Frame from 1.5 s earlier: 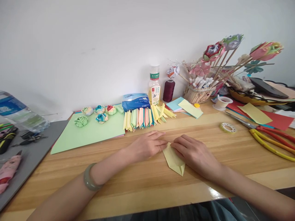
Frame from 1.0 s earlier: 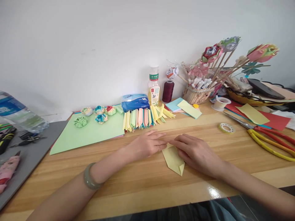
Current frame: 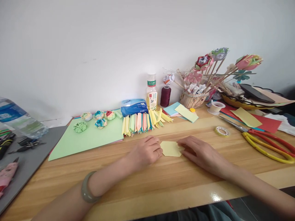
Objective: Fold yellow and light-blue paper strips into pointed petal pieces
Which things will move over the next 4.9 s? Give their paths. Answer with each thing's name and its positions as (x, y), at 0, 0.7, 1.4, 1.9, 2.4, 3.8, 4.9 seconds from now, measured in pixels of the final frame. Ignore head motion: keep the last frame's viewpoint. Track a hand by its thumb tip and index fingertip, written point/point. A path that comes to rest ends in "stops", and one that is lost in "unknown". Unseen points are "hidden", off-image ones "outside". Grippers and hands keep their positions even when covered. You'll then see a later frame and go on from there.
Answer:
left hand: (163, 151)/(160, 153) (163, 150)/(160, 153) (163, 149)/(162, 151) (163, 148)/(162, 151) (161, 149)/(160, 152) (159, 153)/(160, 153) (166, 160)/(166, 154)
right hand: (184, 149)/(179, 145) (183, 151)/(181, 152) (180, 148)/(182, 153) (181, 148)/(181, 152) (182, 149)/(183, 152) (195, 157)/(182, 153) (183, 153)/(175, 151)

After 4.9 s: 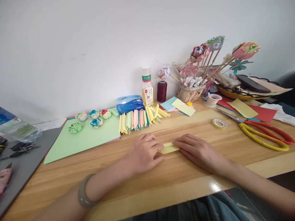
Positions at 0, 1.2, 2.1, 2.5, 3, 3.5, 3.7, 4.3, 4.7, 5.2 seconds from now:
left hand: (164, 156)/(164, 150) (160, 149)/(161, 153) (160, 150)/(158, 152) (161, 149)/(165, 146) (164, 154)/(170, 149) (150, 151)/(171, 151) (149, 151)/(170, 150) (148, 152)/(168, 153) (153, 155)/(166, 158) (157, 159)/(169, 156)
right hand: (181, 148)/(173, 146) (178, 145)/(179, 151) (176, 145)/(179, 151) (178, 146)/(179, 150) (179, 164)/(167, 153) (179, 169)/(167, 151) (178, 171)/(166, 150) (177, 175)/(166, 149) (178, 173)/(167, 150) (179, 170)/(169, 149)

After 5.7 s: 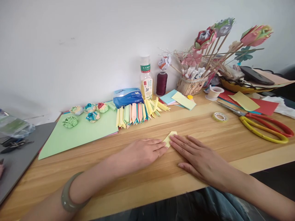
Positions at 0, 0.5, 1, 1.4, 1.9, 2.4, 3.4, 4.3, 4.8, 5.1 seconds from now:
folded yellow paper petal: (168, 140) (169, 140) (168, 143) (166, 143) (167, 142) (168, 140) (165, 140) (167, 137) (161, 138) (162, 136)
left hand: (156, 154)/(167, 149) (157, 156)/(167, 150) (159, 157)/(166, 149) (157, 168)/(160, 154) (168, 152)/(164, 149) (167, 148)/(164, 145) (156, 141)/(158, 143) (163, 148)/(163, 144) (158, 141)/(156, 144) (159, 139)/(159, 143)
right hand: (178, 163)/(168, 142) (183, 159)/(172, 140) (175, 165)/(164, 140) (178, 162)/(165, 138) (177, 161)/(166, 138) (174, 140)/(171, 140) (168, 134)/(170, 136) (176, 125)/(173, 125) (165, 139)/(165, 140) (165, 139)/(168, 144)

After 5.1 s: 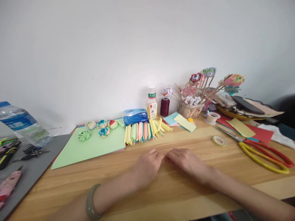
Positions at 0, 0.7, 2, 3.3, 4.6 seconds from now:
folded yellow paper petal: (164, 157) (172, 159) hidden hidden hidden
yellow paper strip: (185, 122) (185, 122) (182, 126) (171, 166) (171, 165)
left hand: (161, 159)/(162, 165) (158, 157)/(159, 161) (160, 164)/(165, 166) (161, 170)/(165, 175) (157, 167)/(160, 167)
right hand: (167, 160)/(170, 166) (186, 156)/(192, 166) (185, 129)/(188, 130) (182, 167)/(183, 172) (184, 161)/(184, 161)

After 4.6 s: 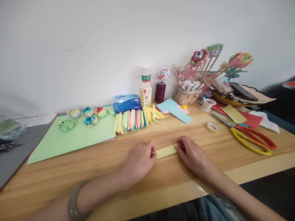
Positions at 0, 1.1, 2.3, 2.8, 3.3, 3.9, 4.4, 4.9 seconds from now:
left hand: (152, 153)/(154, 154) (157, 156)/(166, 153) (162, 163)/(167, 155) (141, 163)/(151, 163) (151, 155)/(153, 150) (149, 152)/(154, 146) (152, 153)/(154, 156) (154, 157)/(157, 160)
right hand: (179, 146)/(179, 147) (182, 152)/(173, 142) (180, 168)/(172, 152) (185, 166)/(175, 150) (172, 151)/(168, 146) (175, 148)/(172, 151) (172, 149)/(171, 153) (173, 150)/(175, 154)

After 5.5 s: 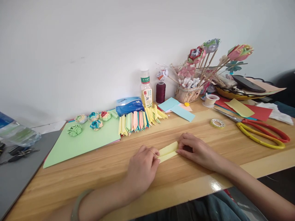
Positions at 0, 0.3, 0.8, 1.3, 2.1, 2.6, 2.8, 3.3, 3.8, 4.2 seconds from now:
yellow paper strip: (167, 152) (167, 152) (168, 152) (165, 152) (168, 144) (167, 142) (167, 142) stops
left hand: (155, 159)/(159, 159) (157, 160)/(166, 160) (158, 160)/(164, 157) (161, 156)/(163, 158) (160, 156)/(164, 153) (159, 158)/(164, 156) (161, 158)/(165, 156) (164, 159)/(165, 157) stops
right hand: (177, 149)/(183, 153) (177, 149)/(183, 152) (178, 151)/(184, 152) (176, 160)/(180, 164) (176, 155)/(172, 151) (179, 152)/(171, 153) (175, 152)/(174, 155) (171, 147)/(173, 152) (170, 147)/(171, 150) (170, 146)/(172, 147)

